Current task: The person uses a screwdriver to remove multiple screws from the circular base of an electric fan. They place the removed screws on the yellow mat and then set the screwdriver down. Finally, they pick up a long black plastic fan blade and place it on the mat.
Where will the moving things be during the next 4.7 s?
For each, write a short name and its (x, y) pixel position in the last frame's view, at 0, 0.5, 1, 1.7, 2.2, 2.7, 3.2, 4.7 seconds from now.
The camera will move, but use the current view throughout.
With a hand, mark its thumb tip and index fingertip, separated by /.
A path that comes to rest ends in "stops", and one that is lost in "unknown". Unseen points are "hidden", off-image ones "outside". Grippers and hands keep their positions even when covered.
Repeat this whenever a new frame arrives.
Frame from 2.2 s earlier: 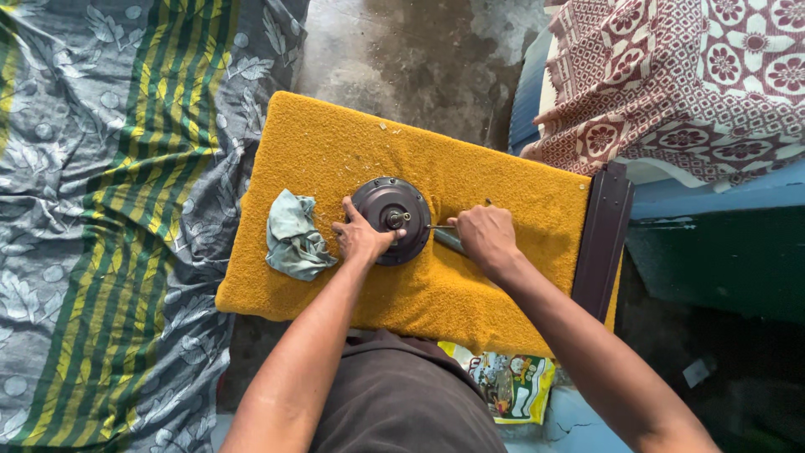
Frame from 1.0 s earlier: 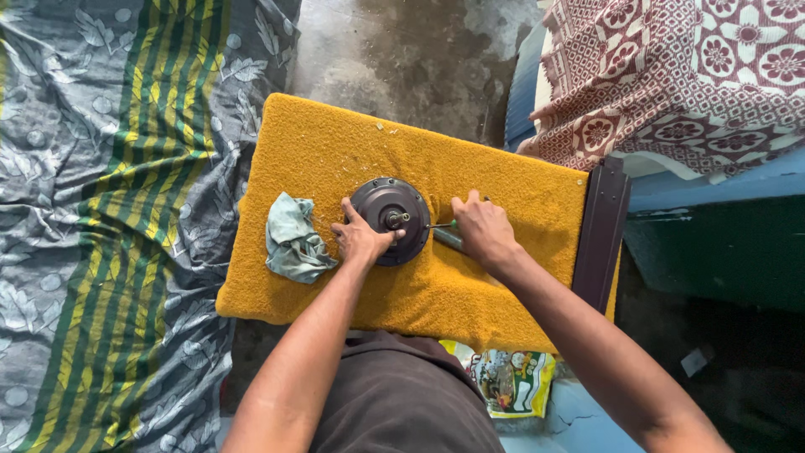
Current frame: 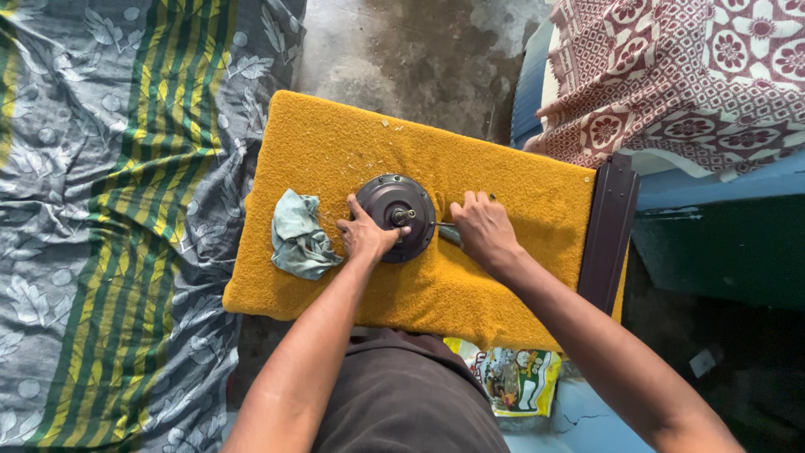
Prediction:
green-handled screwdriver: (453, 225) (451, 224) (448, 224) (451, 219) (447, 226) (458, 240) (474, 256) (474, 256)
left hand: (407, 230)/(344, 193) (408, 231)/(345, 194) (410, 231)/(346, 194) (410, 238)/(344, 196) (404, 240)/(352, 183) (401, 243)/(349, 187) (407, 238)/(338, 201) (407, 234)/(336, 208)
right hand: (466, 224)/(464, 213) (466, 218)/(468, 214) (454, 222)/(470, 225) (451, 215)/(469, 218) (452, 229)/(468, 234) (457, 243)/(465, 236) (481, 214)/(485, 208) (429, 208)/(432, 205)

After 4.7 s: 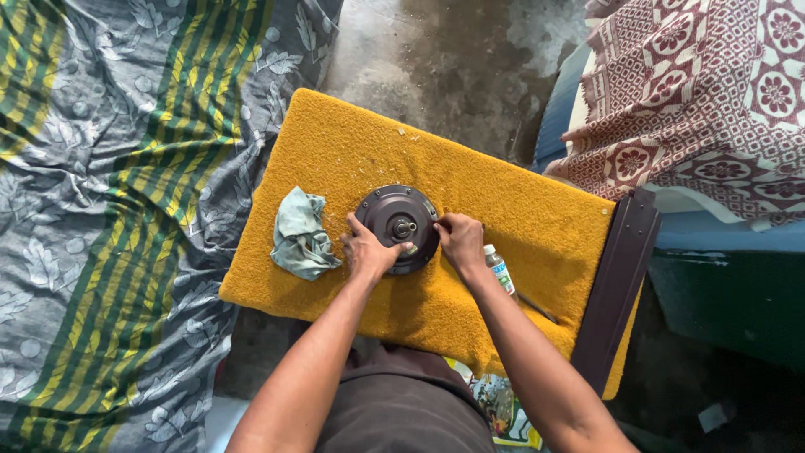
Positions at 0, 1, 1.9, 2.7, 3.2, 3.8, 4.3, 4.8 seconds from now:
right hand: (434, 224)/(438, 221) (436, 232)/(441, 231) (434, 229)/(441, 228) (436, 234)/(447, 233) (446, 233)/(438, 229) (445, 236)/(446, 232) (462, 275)/(471, 264) (465, 274)/(473, 266)

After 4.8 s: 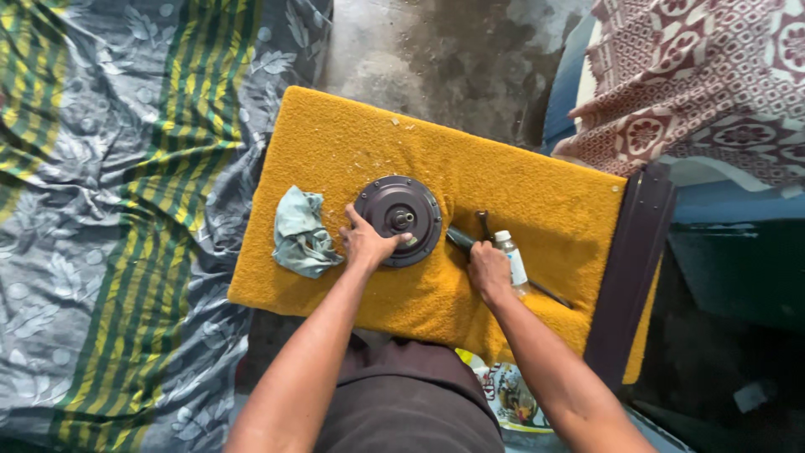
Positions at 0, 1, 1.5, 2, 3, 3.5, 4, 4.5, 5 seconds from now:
green-handled screwdriver: (470, 257) (461, 219) (457, 219) (457, 218) (450, 219) (443, 223) (444, 221) (457, 221) (448, 221)
left hand: (408, 237)/(342, 204) (407, 236)/(345, 196) (409, 235)/(347, 196) stops
right hand: (470, 261)/(477, 252) (468, 222)/(467, 217) (465, 221)/(466, 217) (462, 222)/(469, 218) (465, 212)/(474, 221) (464, 223)/(467, 222) (461, 218)/(468, 216) (463, 220)/(478, 221) (456, 220)/(464, 216)

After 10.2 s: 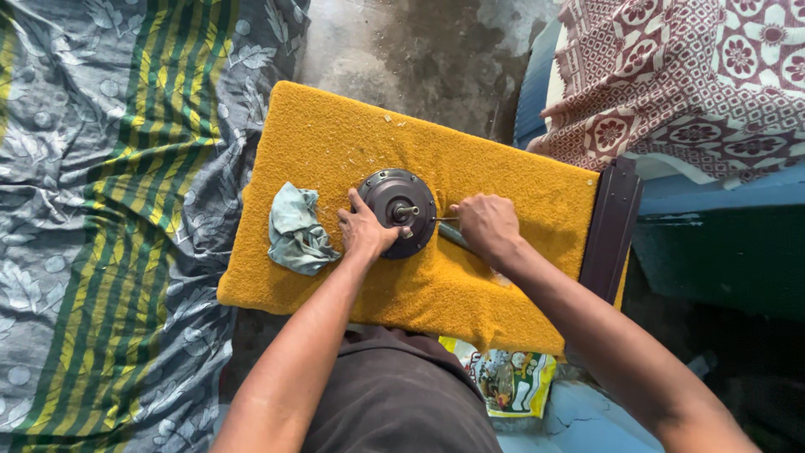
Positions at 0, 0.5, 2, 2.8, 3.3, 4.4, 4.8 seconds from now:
green-handled screwdriver: (455, 218) (451, 220) (449, 217) (450, 235) (439, 242) stops
left hand: (409, 230)/(347, 186) (409, 230)/(347, 186) (404, 229)/(345, 184) (401, 233)/(344, 192) (402, 214)/(408, 203) stops
right hand: (453, 217)/(475, 218) (453, 218)/(475, 213) (471, 224)/(473, 227) (455, 244)/(459, 238) (441, 250)/(446, 241) (440, 252)/(442, 241) (436, 251)/(438, 241)

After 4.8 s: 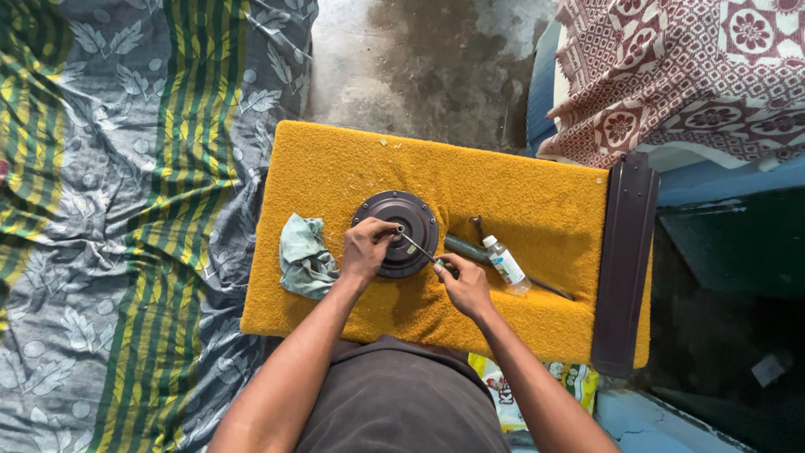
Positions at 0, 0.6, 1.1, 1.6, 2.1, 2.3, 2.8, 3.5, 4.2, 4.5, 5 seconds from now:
green-handled screwdriver: (433, 258) (438, 238) (429, 247) (433, 245) (428, 251) (435, 249) (434, 246) (428, 250) (417, 256) (411, 258) (426, 246)
left hand: (394, 235)/(396, 225) (393, 232)/(395, 226) (401, 215)/(398, 214) (395, 215)/(393, 214) (399, 216)/(392, 219) (398, 216)/(392, 220) (393, 221)/(394, 222) (396, 236)/(400, 236) (412, 250)/(420, 255) (413, 249)/(426, 257) (364, 215)/(347, 201)
right hand: (436, 266)/(439, 256) (441, 249)/(444, 240) (431, 254)/(434, 247) (432, 253)/(442, 242) (430, 254)/(430, 260) (435, 258)/(440, 251) (434, 255)/(440, 246) (431, 252)/(432, 256) (414, 268)/(415, 253) (422, 269)/(413, 271) (427, 254)/(431, 268)

